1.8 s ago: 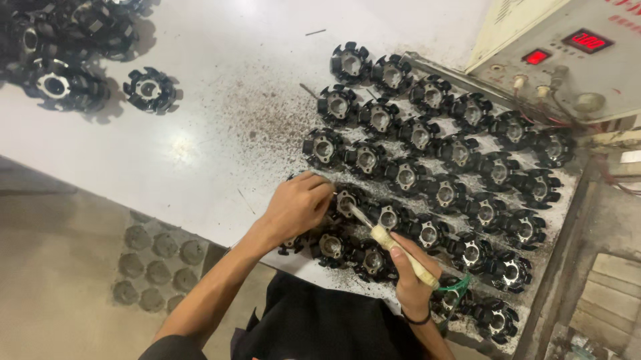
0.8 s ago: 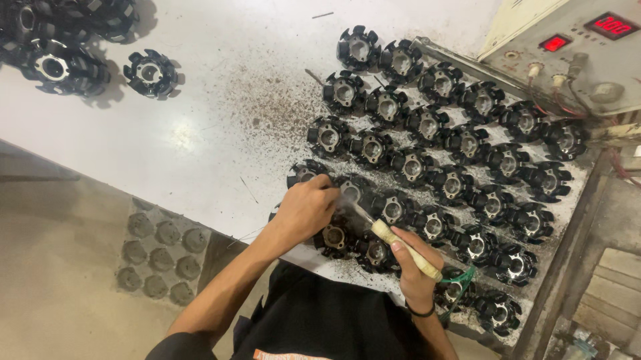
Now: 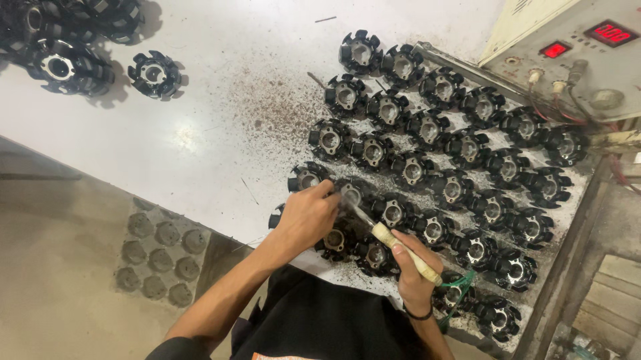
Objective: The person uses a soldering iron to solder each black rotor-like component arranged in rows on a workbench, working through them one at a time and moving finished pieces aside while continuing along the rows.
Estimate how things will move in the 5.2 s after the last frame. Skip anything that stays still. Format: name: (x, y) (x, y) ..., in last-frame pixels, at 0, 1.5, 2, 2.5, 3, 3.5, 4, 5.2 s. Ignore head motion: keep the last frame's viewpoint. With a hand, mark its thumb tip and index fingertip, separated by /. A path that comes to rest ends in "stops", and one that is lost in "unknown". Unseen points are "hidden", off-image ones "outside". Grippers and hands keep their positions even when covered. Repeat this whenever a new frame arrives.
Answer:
cream-handled soldering iron: (394, 242) (380, 284) (384, 282) (421, 283) (405, 322) (402, 326) (404, 327) (412, 278)
thin solder wire: (256, 240) hidden hidden hidden (289, 254) (287, 258) (284, 262) hidden
left hand: (333, 207)/(335, 202) (316, 257)/(322, 246) (317, 258)/(321, 246) (311, 250)/(312, 242) (353, 265)/(364, 253) (347, 276)/(358, 262) (345, 272)/(358, 259) (365, 220)/(379, 212)
right hand: (398, 245)/(399, 230) (387, 288)/(380, 269) (387, 289)/(383, 270) (431, 296)/(429, 280) (414, 332)/(410, 309) (411, 334)/(406, 312) (409, 337)/(407, 314) (421, 285)/(418, 265)

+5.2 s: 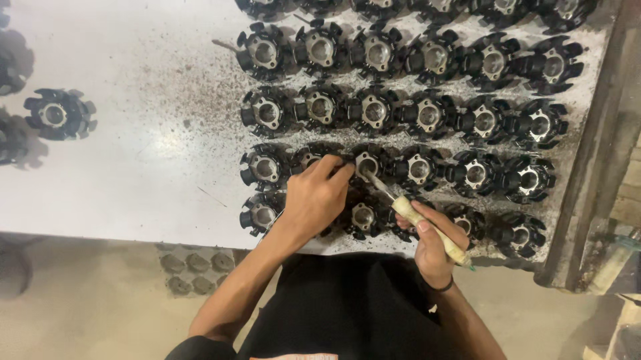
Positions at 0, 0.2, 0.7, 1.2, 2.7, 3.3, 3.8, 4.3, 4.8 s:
cream-handled soldering iron: (415, 217) (415, 219) (413, 219) (415, 219) (422, 161) (419, 162) (420, 160) (462, 145) (428, 94)
left hand: (343, 178)/(353, 165) (344, 179)/(350, 169) (346, 180)/(352, 169) (347, 177)/(350, 168) (353, 119)/(358, 111) (350, 121)/(355, 112) (353, 125)/(358, 111) (351, 116)/(353, 108) (345, 56)/(363, 34)
right hand: (425, 222)/(417, 202) (426, 225)/(417, 204) (424, 227)/(415, 206) (425, 225)/(416, 205) (430, 164)/(423, 147) (426, 164)/(421, 147) (428, 164)/(422, 147) (470, 152)/(465, 129) (434, 94)/(426, 78)

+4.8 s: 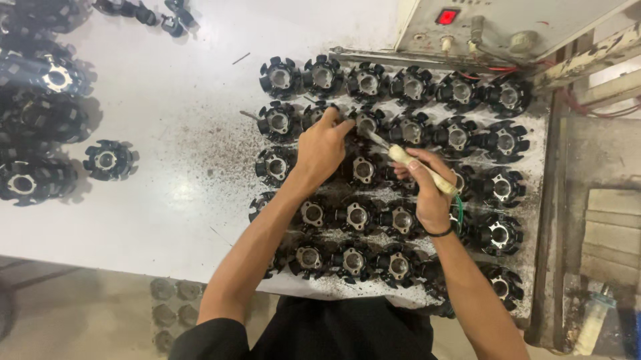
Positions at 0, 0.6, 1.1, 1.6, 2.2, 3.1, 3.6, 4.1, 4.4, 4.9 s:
cream-handled soldering iron: (411, 162) (410, 162) (410, 161) (409, 160) (414, 106) (407, 107) (409, 107) (405, 108) (469, 89) (451, 110)
left hand: (343, 131)/(357, 116) (347, 131)/(351, 130) (350, 129)/(353, 127) (348, 130)/(353, 121) (368, 62)/(366, 50) (345, 88)/(352, 83) (348, 81)/(352, 81) (351, 80)/(352, 78) (355, 67)/(358, 66) (395, 80)/(396, 72)
right hand: (415, 162)/(409, 149) (415, 160)/(407, 148) (415, 161)/(408, 148) (412, 161)/(406, 147) (414, 104)/(408, 91) (411, 106)/(402, 95) (413, 104)/(405, 93) (408, 105)/(400, 93) (465, 90)/(457, 76) (458, 102)/(450, 91)

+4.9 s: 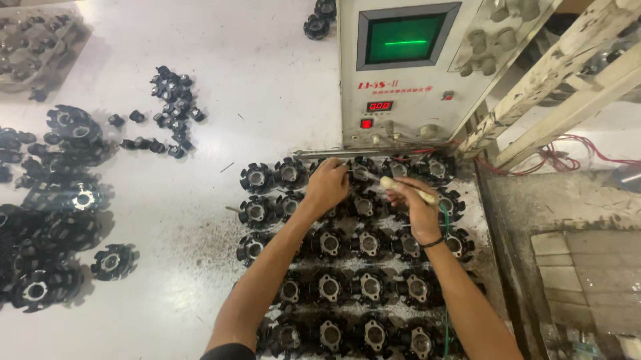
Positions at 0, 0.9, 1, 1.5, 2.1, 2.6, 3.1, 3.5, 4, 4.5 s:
cream-handled soldering iron: (398, 188) (397, 191) (398, 190) (397, 190) (410, 227) (407, 229) (411, 227) (413, 226) (412, 226) (424, 269)
left hand: (350, 171)/(350, 165) (349, 170)/(354, 167) (349, 170)/(354, 167) (352, 168)/(353, 165) (352, 208)/(356, 200) (350, 209)/(353, 205) (354, 212)/(356, 209) (353, 208)/(357, 205) (354, 208)/(357, 205) (350, 232)/(351, 225)
right hand: (401, 182)/(394, 174) (399, 185)/(391, 178) (400, 185)/(392, 177) (398, 185)/(391, 178) (415, 227)/(407, 217) (412, 229)/(404, 218) (417, 225)/(407, 217) (418, 225)/(408, 216) (418, 225)/(408, 217) (431, 264)/(423, 251)

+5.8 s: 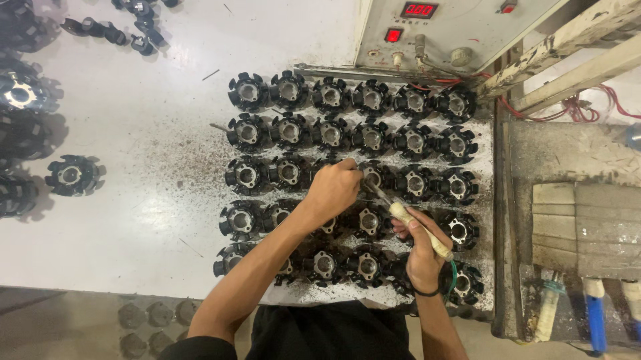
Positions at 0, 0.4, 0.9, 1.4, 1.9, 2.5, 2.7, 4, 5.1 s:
cream-handled soldering iron: (409, 221) (409, 221) (410, 272) (413, 266) (412, 268) (411, 267) (444, 284) (406, 329) (506, 350)
thin solder wire: hidden hidden (277, 247) (280, 252) (281, 258) (282, 258) (273, 262) hidden hidden
left hand: (356, 181)/(356, 181) (357, 179)/(358, 176) (348, 224)/(356, 215) (353, 233)/(355, 228) (351, 232)/(355, 228) (358, 227)/(357, 222) (348, 229)/(347, 222) (345, 283)/(355, 269) (351, 285)/(367, 271)
right hand: (415, 221)/(411, 207) (413, 220)/(409, 207) (418, 277)/(413, 260) (419, 269)/(412, 253) (420, 273)/(414, 255) (423, 272)/(416, 254) (446, 292)/(439, 272) (415, 337)/(408, 317) (509, 359)/(506, 344)

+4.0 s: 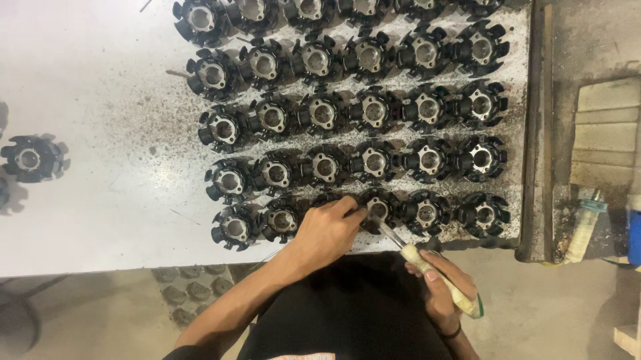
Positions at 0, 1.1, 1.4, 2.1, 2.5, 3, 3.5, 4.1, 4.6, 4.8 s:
cream-handled soldering iron: (423, 266) (536, 279) (580, 283) (616, 222) stops
blue-handled soldering iron: (635, 203) (635, 203) (635, 203) (640, 205) (632, 251) (489, 215) (463, 191) (462, 275) (451, 277) (454, 274)
thin solder wire: hidden hidden (446, 307) (416, 278) (421, 268) hidden hidden hidden hidden hidden
left hand: (354, 228)/(364, 212) (358, 234)/(375, 218) (433, 301)/(442, 295) (409, 278)/(411, 273) (413, 269)/(422, 265) (469, 238)/(477, 235) (454, 229)/(462, 227) (383, 224)/(397, 214) (383, 227)/(394, 218) (385, 231)/(398, 217)
right hand: (433, 270)/(425, 251) (536, 285)/(534, 269) (583, 310)/(568, 280) (590, 224)/(607, 220) (599, 267)/(612, 276) (459, 255)/(476, 249) (427, 267)/(465, 217) (460, 287)/(460, 273) (451, 287)/(448, 278) (454, 285)/(448, 274)

